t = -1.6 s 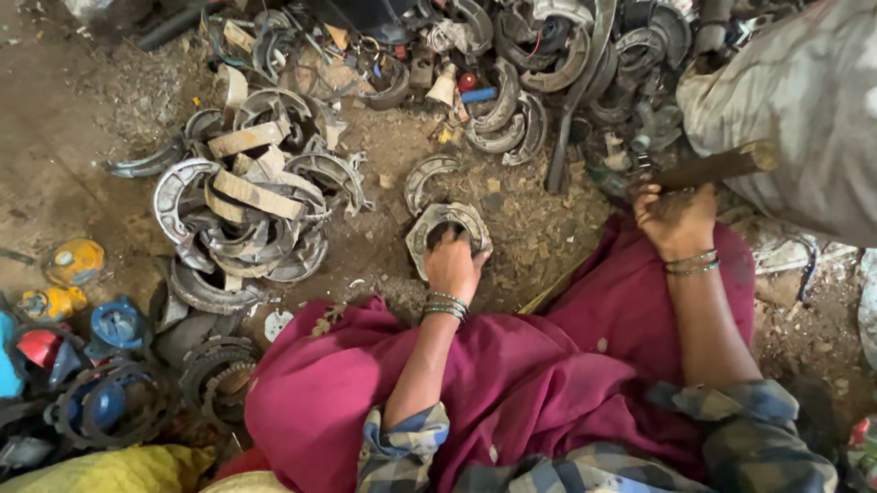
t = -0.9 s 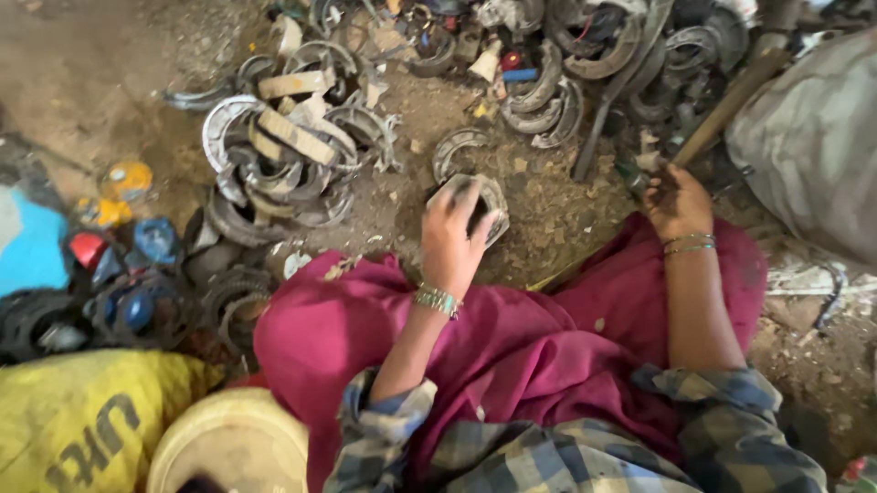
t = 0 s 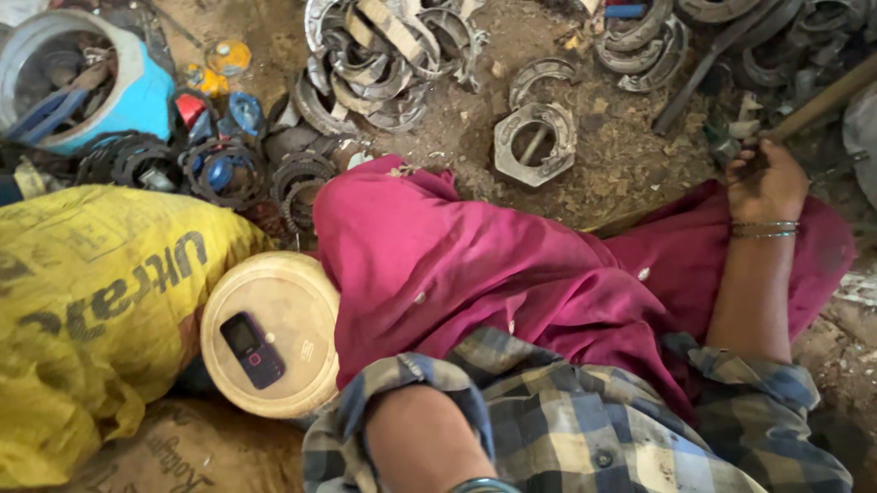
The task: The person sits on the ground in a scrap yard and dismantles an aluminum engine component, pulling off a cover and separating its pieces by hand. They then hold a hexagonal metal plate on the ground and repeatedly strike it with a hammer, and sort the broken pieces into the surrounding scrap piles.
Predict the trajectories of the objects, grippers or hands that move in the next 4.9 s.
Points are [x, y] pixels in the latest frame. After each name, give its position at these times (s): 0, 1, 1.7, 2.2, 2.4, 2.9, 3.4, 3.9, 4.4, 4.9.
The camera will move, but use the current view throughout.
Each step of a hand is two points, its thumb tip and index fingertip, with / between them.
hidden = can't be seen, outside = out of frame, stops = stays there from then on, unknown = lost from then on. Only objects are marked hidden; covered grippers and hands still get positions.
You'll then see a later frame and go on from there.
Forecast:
wooden-handled hammer: [809, 112] [802, 118] [813, 112] [800, 126] [800, 126] [817, 113] [826, 105] stops
long curved metal blade: [715, 52] [715, 52] [715, 52] [715, 52] [715, 52] [715, 52] [715, 52] [747, 42] [742, 63] [624, 94]
curved aluminum brake shoe: [560, 127] [560, 127] [560, 127] [560, 127] [560, 127] [560, 127] [566, 152] [570, 160] [553, 145] [555, 130]
right hand: [773, 127]/[767, 123] [786, 121]/[780, 117] [786, 122]/[780, 121] [784, 139]/[778, 133] [779, 146]/[773, 138] [751, 155]/[750, 147] [671, 134]/[673, 130] [673, 100]/[704, 88] [693, 107]/[685, 107] [606, 188]/[625, 177]

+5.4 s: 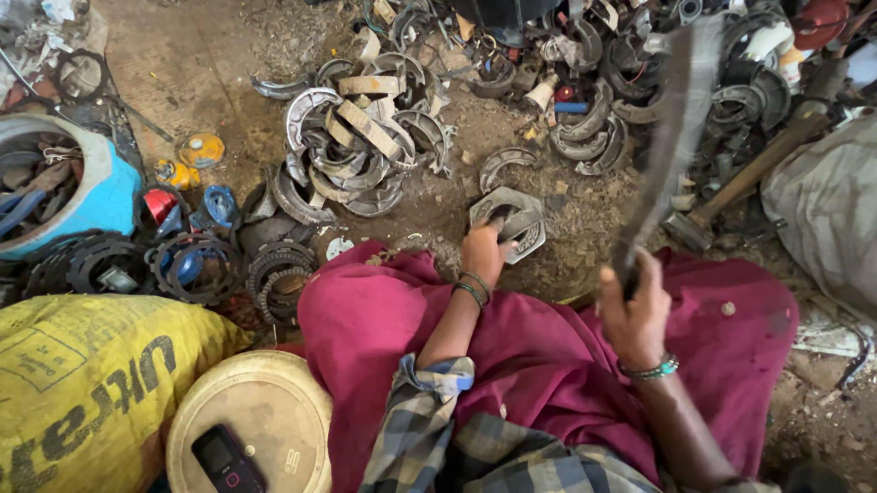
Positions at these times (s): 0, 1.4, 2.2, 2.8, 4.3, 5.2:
long curved metal blade: [669, 157] [766, 226] [552, 196] [653, 155] [546, 217] [640, 138]
curved aluminum brake shoe: [515, 223] [513, 214] [511, 211] stops
left hand: [515, 243]/[502, 219] [507, 236]/[499, 215] [501, 229]/[496, 213] [499, 226]/[494, 212] [496, 214]/[495, 207] [503, 222]/[499, 209]
right hand: [596, 271]/[615, 252] [622, 253]/[636, 238] [562, 265]/[580, 259] [579, 243]/[595, 236] [565, 269]/[577, 261] [587, 242]/[609, 241]

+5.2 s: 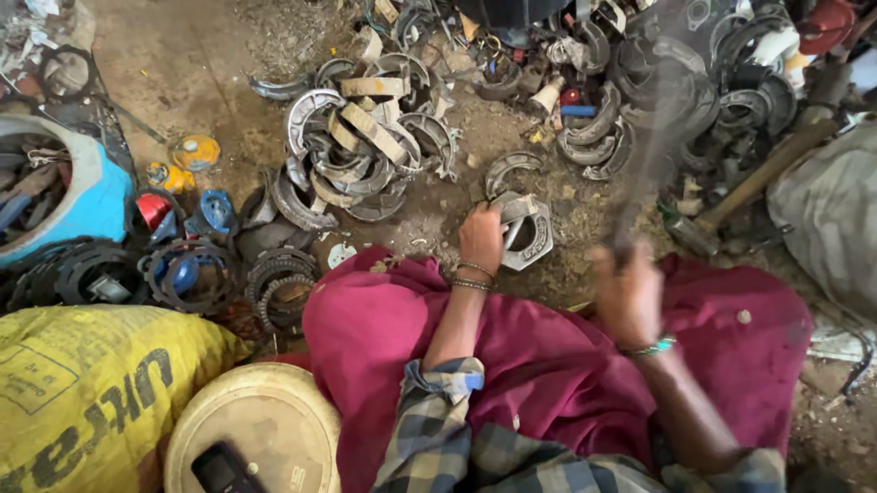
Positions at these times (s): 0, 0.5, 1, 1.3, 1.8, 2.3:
long curved metal blade: [652, 144] [582, 204] [580, 162] [643, 145] [548, 208] [562, 173]
right hand: [591, 246]/[613, 244] [574, 264]/[587, 252] [566, 256]/[578, 247] [594, 249]/[609, 240] [555, 266]/[574, 254] [567, 254]/[574, 246]

